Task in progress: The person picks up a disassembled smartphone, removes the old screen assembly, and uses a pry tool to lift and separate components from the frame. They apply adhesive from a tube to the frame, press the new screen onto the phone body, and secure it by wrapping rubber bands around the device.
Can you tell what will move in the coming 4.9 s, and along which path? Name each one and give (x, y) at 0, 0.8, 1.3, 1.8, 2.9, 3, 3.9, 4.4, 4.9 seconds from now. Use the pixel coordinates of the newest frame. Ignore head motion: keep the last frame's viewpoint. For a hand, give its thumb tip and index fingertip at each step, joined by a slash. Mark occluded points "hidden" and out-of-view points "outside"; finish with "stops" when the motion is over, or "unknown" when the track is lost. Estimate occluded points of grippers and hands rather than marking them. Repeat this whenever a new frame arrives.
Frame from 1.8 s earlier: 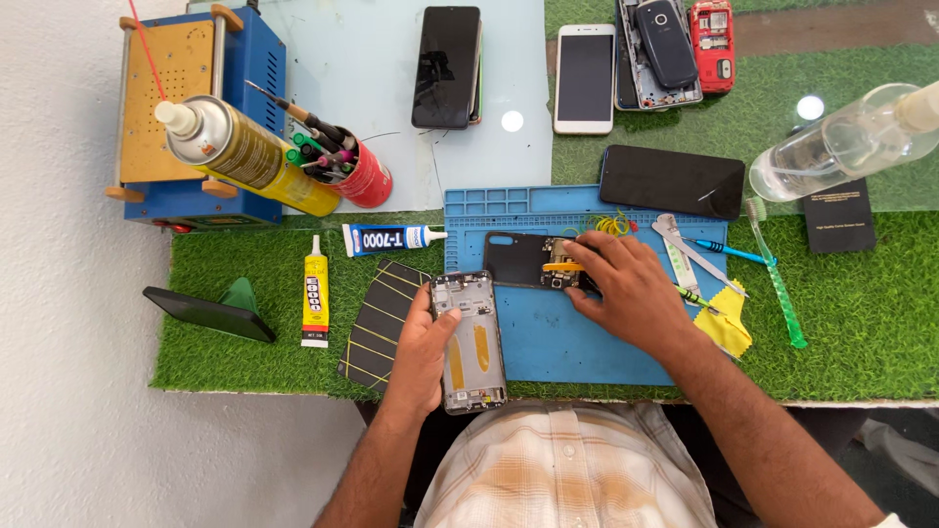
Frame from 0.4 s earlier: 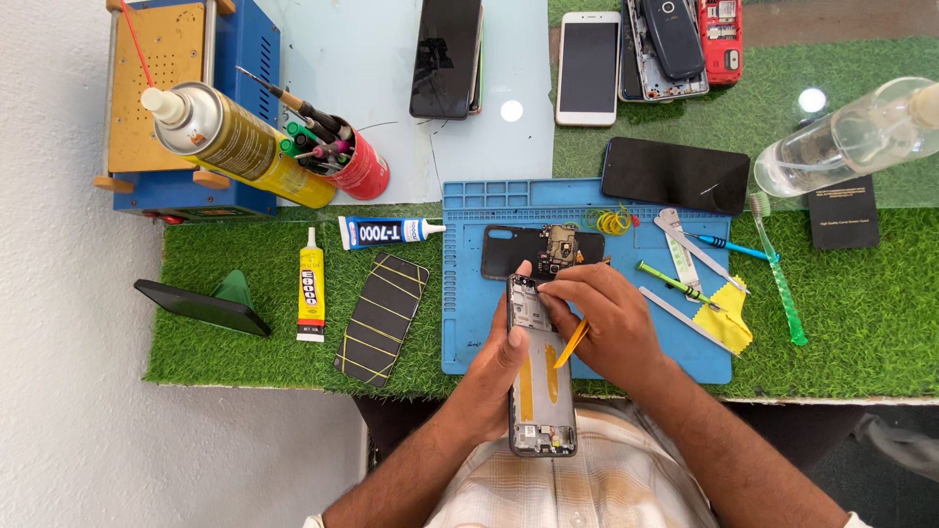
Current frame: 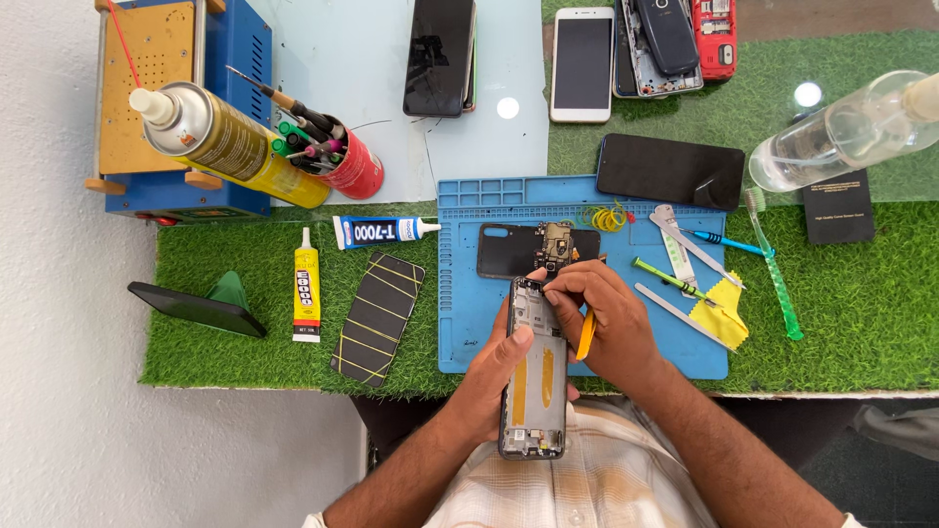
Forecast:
disassembled smartphone frame with screen: (534, 370) (543, 375) (544, 376) (545, 370) (548, 368) (542, 369) (491, 360) (490, 360) (502, 346)
orange tweezers: (587, 334) (573, 363) (595, 386) (596, 367) (612, 348) (630, 344) (651, 269) (636, 261) (628, 287)
left hand: (517, 325)/(536, 276) (532, 332)/(539, 289) (530, 356)/(544, 298) (538, 367)/(545, 303) (541, 353)/(553, 299) (533, 345)/(549, 294) (454, 319)/(492, 276) (440, 314)/(491, 273) (445, 298)/(502, 260)
right hand: (550, 298)/(554, 286) (550, 317)/(550, 305) (560, 335)/(570, 316) (554, 336)/(566, 322) (579, 321)/(589, 318) (584, 321)/(594, 319) (613, 260)/(622, 256) (611, 251)/(613, 239) (614, 299)/(628, 278)

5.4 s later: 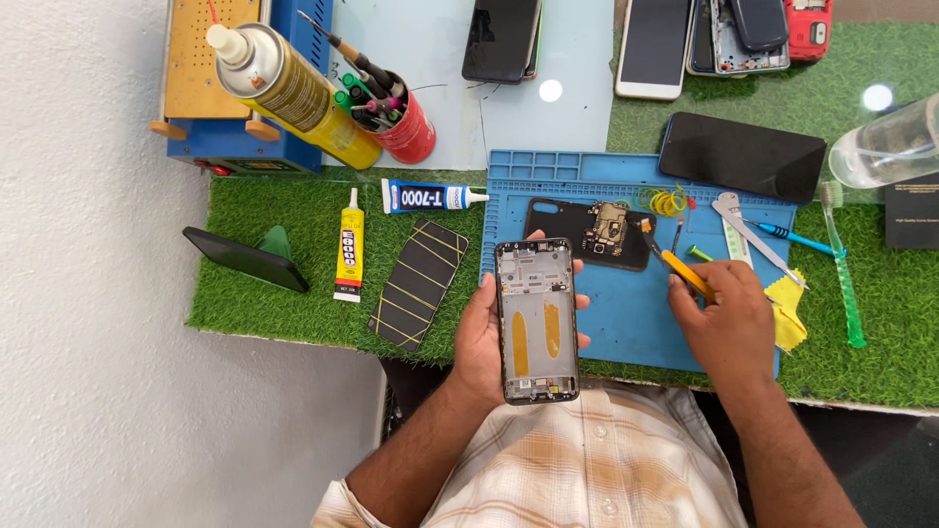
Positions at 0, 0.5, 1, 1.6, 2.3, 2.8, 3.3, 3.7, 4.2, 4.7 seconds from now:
disassembled smartphone frame with screen: (536, 321) (514, 322) (501, 310) (530, 311) (578, 302) (593, 323) (589, 302) (590, 304) (600, 304) (608, 305)
orange tweezers: (685, 273) (681, 220) (614, 239) (658, 289) (669, 290) (669, 290) (669, 290) (667, 286) (746, 299) (640, 300)
small board with black flex cables: (668, 251) (621, 204) (615, 193) stops
left hand: (482, 269)/(539, 234) (461, 272)/(514, 239) (447, 268)/(495, 234) (483, 271)/(526, 231) (521, 282)/(537, 261) (527, 308)/(534, 287) (544, 336)/(536, 296) (548, 334)/(551, 277) (577, 347)/(562, 290) (573, 354)/(565, 311)
right hand: (674, 282)/(687, 274) (662, 228)/(677, 209) (605, 259)/(624, 228) (660, 301)/(660, 278) (643, 344)/(617, 308) (636, 354)/(623, 328) (616, 348)/(604, 324) (696, 312)/(696, 289) (733, 321)/(726, 293) (609, 295)/(616, 292)

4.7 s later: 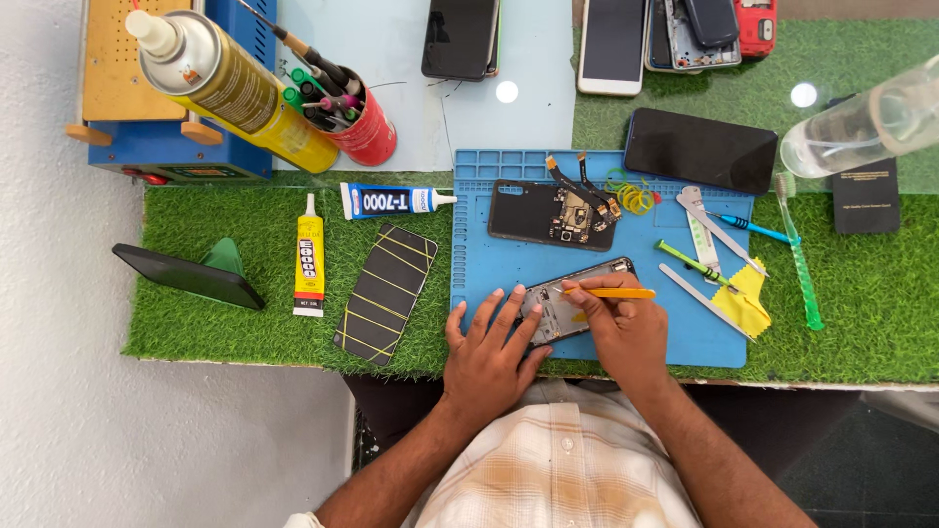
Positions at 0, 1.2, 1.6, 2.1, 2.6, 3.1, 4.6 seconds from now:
orange tweezers: (607, 293) (634, 298) (596, 307) (604, 309) (685, 273) (638, 310) (565, 322)
left hand: (545, 351)/(536, 309) (551, 353)/(545, 309) (550, 358)/(546, 316) (548, 360)/(544, 316) (549, 361)/(545, 317) (547, 363)/(526, 311) (548, 352)/(490, 301)
right hand: (577, 290)/(584, 287) (598, 285)/(607, 287) (588, 293)/(593, 292) (598, 295)/(602, 292) (647, 273)/(657, 274) (604, 290)/(612, 294) (531, 314)/(541, 315)

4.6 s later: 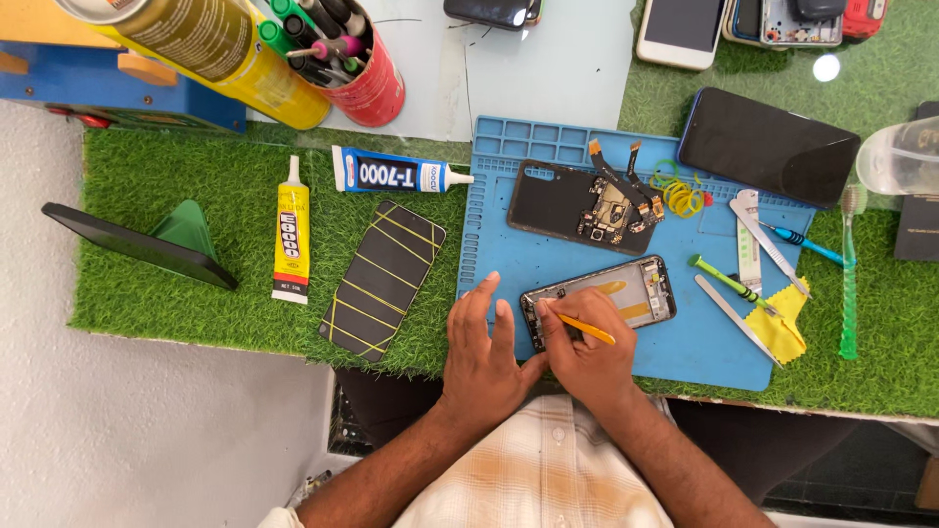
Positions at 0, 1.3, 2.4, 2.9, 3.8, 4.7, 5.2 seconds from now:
disassembled smartphone frame with screen: (599, 302) (594, 298) (596, 293) (542, 276) (583, 307) (609, 310) (611, 310)
orange tweezers: (581, 326) (588, 338) (679, 353) (734, 365) (712, 334) (609, 320) (586, 336)
left hand: (554, 350)/(503, 301) (529, 347)/(498, 272) (606, 335)/(634, 247) (552, 311)/(464, 197) (544, 337)/(526, 344) (569, 372)/(531, 303) (567, 361)/(528, 306)
right hand: (541, 308)/(551, 311) (558, 336)/(560, 338) (653, 348)/(649, 349) (707, 353)/(699, 350) (689, 320)/(676, 309) (572, 315)/(573, 305) (552, 330)/(556, 322)

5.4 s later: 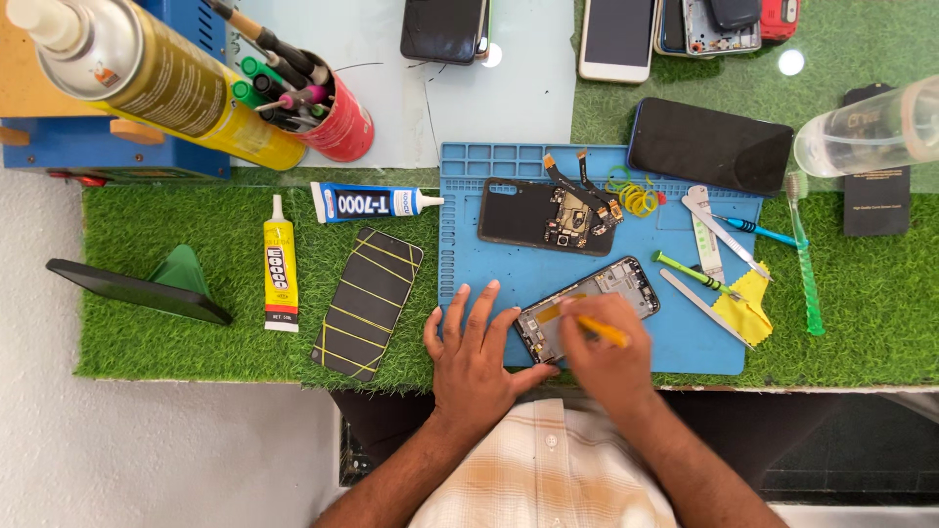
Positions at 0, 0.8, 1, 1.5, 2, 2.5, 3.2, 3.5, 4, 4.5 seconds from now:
orange tweezers: (597, 327) (615, 354) (617, 359) (597, 336) (567, 355) (647, 310) (649, 308) (676, 291) (573, 332) (754, 325)
left hand: (552, 367)/(510, 314) (550, 375)/(507, 316) (551, 377)/(508, 317) (551, 373)/(509, 316) (552, 370)/(510, 316) (552, 379)/(508, 321) (551, 381)/(505, 322) (550, 381)/(502, 315) (552, 361)/(485, 294) (553, 381)/(517, 315)
right hand: (572, 303)/(576, 297) (585, 311)/(592, 312) (582, 329)/(593, 324) (561, 318)/(567, 312) (553, 324)/(557, 322) (611, 288)/(620, 291) (623, 283)/(631, 286) (623, 281)/(632, 283) (536, 320)/(541, 319) (712, 313)/(731, 311)

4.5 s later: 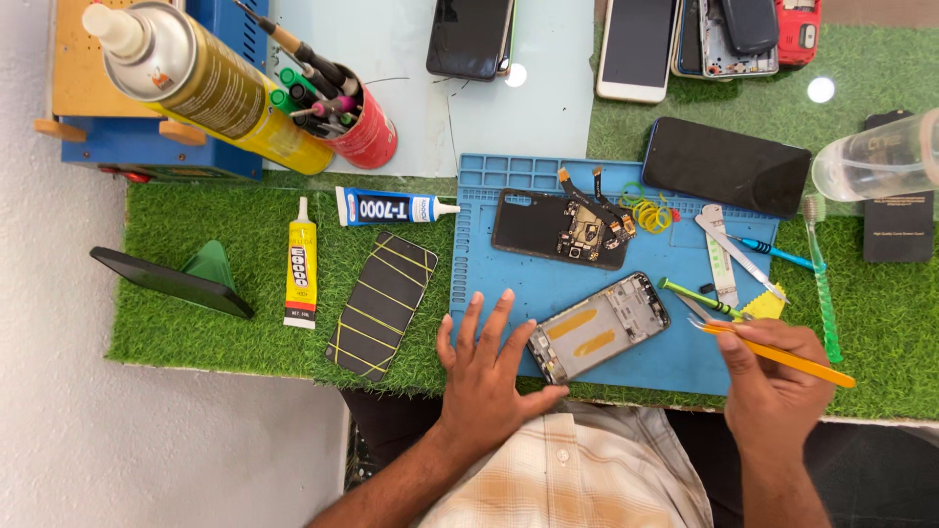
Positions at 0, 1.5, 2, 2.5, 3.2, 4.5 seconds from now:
disassembled smartphone frame with screen: (597, 329) (575, 348) (595, 368) (600, 384) (582, 314) (582, 326)
orange tweezers: (772, 352) (731, 380) (757, 367) (702, 369) (685, 324) (606, 268)
left hand: (562, 397)/(529, 329) (527, 406)/(503, 321) (543, 421)/(546, 384) (551, 441)/(571, 431) (518, 385)/(493, 304) (528, 330)/(525, 296)
right hand: (728, 338)/(748, 336) (691, 362)/(708, 356) (757, 379)/(735, 344) (675, 367)/(668, 333) (649, 342)/(653, 276) (582, 272)/(574, 265)

